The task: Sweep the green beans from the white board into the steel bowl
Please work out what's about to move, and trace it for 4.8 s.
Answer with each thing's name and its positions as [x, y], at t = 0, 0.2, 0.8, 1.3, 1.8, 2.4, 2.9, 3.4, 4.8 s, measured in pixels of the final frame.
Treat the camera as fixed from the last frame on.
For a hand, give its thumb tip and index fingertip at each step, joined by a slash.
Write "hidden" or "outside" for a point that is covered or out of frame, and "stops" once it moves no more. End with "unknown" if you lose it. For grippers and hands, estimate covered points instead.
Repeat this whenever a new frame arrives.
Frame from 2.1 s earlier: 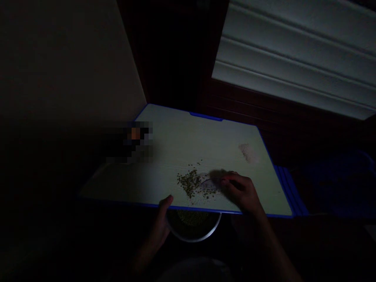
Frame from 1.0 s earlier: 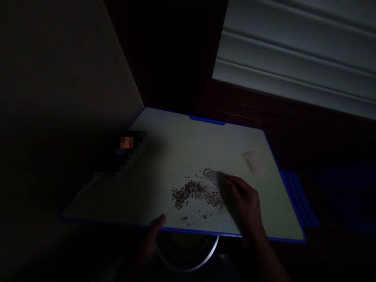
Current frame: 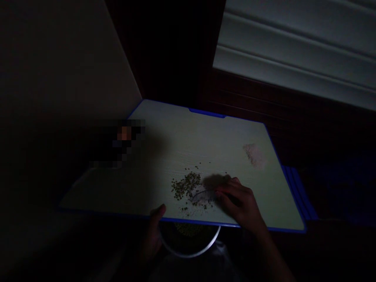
clear plastic protractor: [205, 197] [208, 193] [235, 166] [217, 149] [207, 159] [206, 183] [225, 184] [228, 191] [223, 205]
left hand: [165, 206]/[170, 204] [165, 206]/[170, 204] [165, 206]/[168, 201] [171, 206]/[174, 206] [158, 208]/[159, 209] [162, 212]/[157, 207] [165, 207]/[163, 208] [166, 206]/[170, 197] [166, 208]/[164, 207]
right hand: [218, 195]/[212, 194] [221, 194]/[216, 192] [248, 173]/[244, 170] [228, 152]/[225, 152] [213, 157]/[212, 158] [218, 181]/[213, 180] [244, 188]/[239, 186] [243, 195]/[237, 191] [240, 206]/[235, 205]

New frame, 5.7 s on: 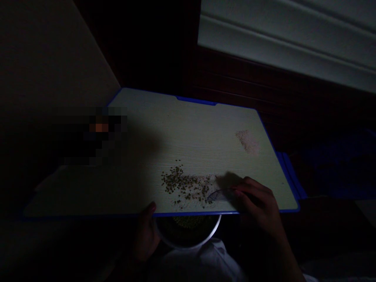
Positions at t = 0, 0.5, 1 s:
clear plastic protractor: [222, 195] [227, 185] [225, 197]
right hand: [236, 193]/[232, 193] [242, 187]/[239, 188] [239, 194]/[234, 193]

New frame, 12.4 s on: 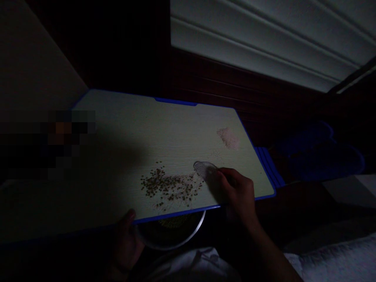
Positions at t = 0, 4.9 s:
clear plastic protractor: [207, 170] [222, 147]
right hand: [219, 174]/[216, 173] [234, 148]/[230, 148]

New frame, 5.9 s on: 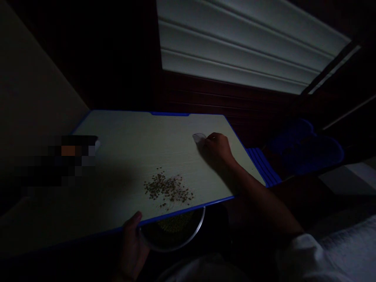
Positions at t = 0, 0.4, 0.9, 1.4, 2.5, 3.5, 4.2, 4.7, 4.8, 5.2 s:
clear plastic protractor: [201, 140] [220, 137] [221, 144] [200, 154] [197, 194] [199, 191] [200, 183] [201, 187] [201, 188] [200, 195]
steel bowl: [173, 223] [173, 223] [174, 223] [174, 226] [181, 225] stops
right hand: [202, 141]/[202, 142] [230, 136]/[228, 139] [230, 143]/[229, 144] [210, 154]/[209, 155] [205, 195]/[202, 189] [210, 193]/[206, 189] [210, 187]/[208, 183] [211, 189]/[209, 187] [210, 190]/[208, 188] [208, 193]/[204, 191]

